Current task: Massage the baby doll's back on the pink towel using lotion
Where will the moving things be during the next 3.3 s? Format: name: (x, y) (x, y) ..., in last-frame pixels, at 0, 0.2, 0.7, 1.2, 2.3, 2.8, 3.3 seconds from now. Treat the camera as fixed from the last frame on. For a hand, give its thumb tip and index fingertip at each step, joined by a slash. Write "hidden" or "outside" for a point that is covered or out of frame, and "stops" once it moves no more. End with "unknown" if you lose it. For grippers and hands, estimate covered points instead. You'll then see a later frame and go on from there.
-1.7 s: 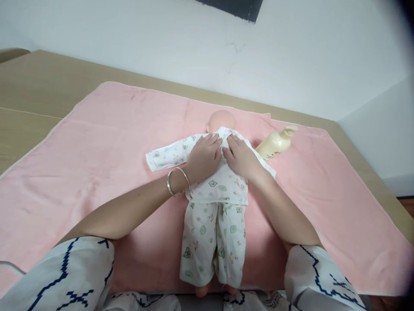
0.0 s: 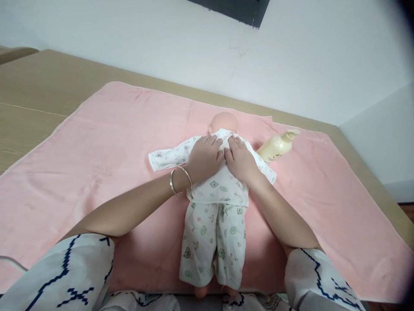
baby doll in white patterned pajamas: (218, 193) (218, 193) (219, 193) (219, 193) (212, 185) stops
left hand: (221, 150)/(223, 144) (220, 148)/(221, 139) (219, 150)/(222, 137) (219, 150)/(222, 138) (222, 147)/(222, 137) (267, 129)/(268, 122) (263, 122)/(263, 125)
right hand: (226, 149)/(227, 138) (226, 152)/(225, 141) (227, 148)/(225, 136) (224, 148)/(229, 131) (244, 166)/(237, 145) (285, 142)/(286, 126) (281, 132)/(279, 134)

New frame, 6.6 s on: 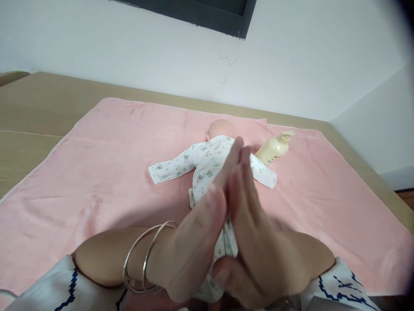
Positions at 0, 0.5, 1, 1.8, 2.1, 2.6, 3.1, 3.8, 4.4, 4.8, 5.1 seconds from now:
baby doll in white patterned pajamas: (210, 183) (210, 183) (210, 183) (221, 203) stops

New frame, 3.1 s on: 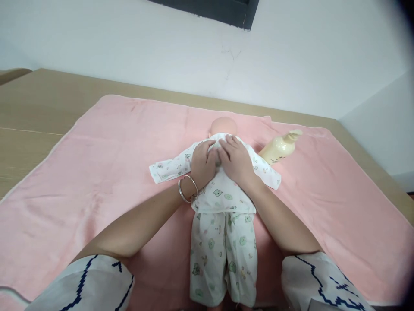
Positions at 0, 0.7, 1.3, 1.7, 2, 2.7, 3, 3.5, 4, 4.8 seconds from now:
left hand: (213, 147)/(217, 143) (217, 151)/(218, 142) (219, 151)/(220, 144) (220, 153)/(221, 145) (223, 157)/(222, 145) (221, 154)/(221, 146) (224, 159)/(221, 147) (224, 162)/(224, 150) (222, 155)/(220, 144) (222, 155)/(220, 143)
right hand: (220, 150)/(217, 143) (230, 148)/(225, 140) (225, 160)/(225, 146) (226, 157)/(227, 144) (228, 152)/(227, 142) (228, 159)/(227, 146) (229, 153)/(230, 142) (231, 152)/(230, 143) (227, 155)/(228, 144) (228, 154)/(229, 141)

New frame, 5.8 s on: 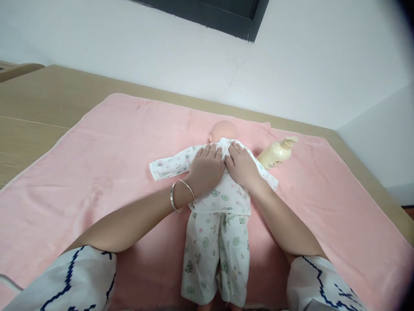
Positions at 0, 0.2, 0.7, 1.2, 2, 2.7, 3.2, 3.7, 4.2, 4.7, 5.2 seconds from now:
left hand: (222, 160)/(221, 149) (219, 157)/(220, 156) (219, 158)/(218, 161) (219, 159)/(221, 157) (219, 157)/(219, 146) (219, 156)/(220, 149) (219, 156)/(221, 153) (220, 157)/(221, 148) (223, 162)/(222, 150) (222, 163)/(220, 150) (223, 165)/(223, 154)

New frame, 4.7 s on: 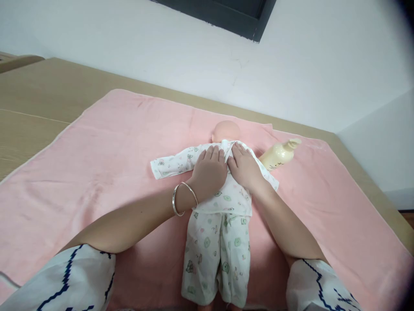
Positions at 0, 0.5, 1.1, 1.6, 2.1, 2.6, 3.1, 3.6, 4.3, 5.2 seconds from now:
right hand: (230, 157)/(230, 147) (230, 157)/(231, 146) (228, 157)/(225, 145) (228, 158)/(225, 150) (228, 162)/(224, 152) (229, 156)/(223, 146) (231, 161)/(223, 152) (229, 162)/(224, 154) (231, 156)/(224, 151) (230, 159)/(225, 150)

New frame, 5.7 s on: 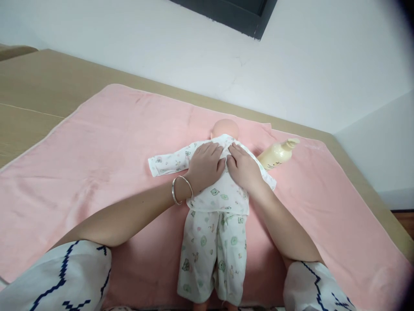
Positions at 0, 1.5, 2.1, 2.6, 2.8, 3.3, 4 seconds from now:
baby doll in white patterned pajamas: (218, 201) (217, 201) (218, 201) (217, 201) (217, 201) (219, 202) (232, 203)
left hand: (224, 158)/(224, 152) (218, 157)/(220, 145) (218, 157)/(221, 146) (218, 157)/(220, 147) (219, 158)/(220, 148) (218, 158)/(221, 148) (265, 182)/(266, 176)
right hand: (230, 158)/(225, 149) (221, 161)/(219, 147) (221, 162)/(218, 148) (221, 162)/(218, 150) (221, 162)/(220, 151) (227, 175)/(225, 157) (306, 160)/(308, 130)

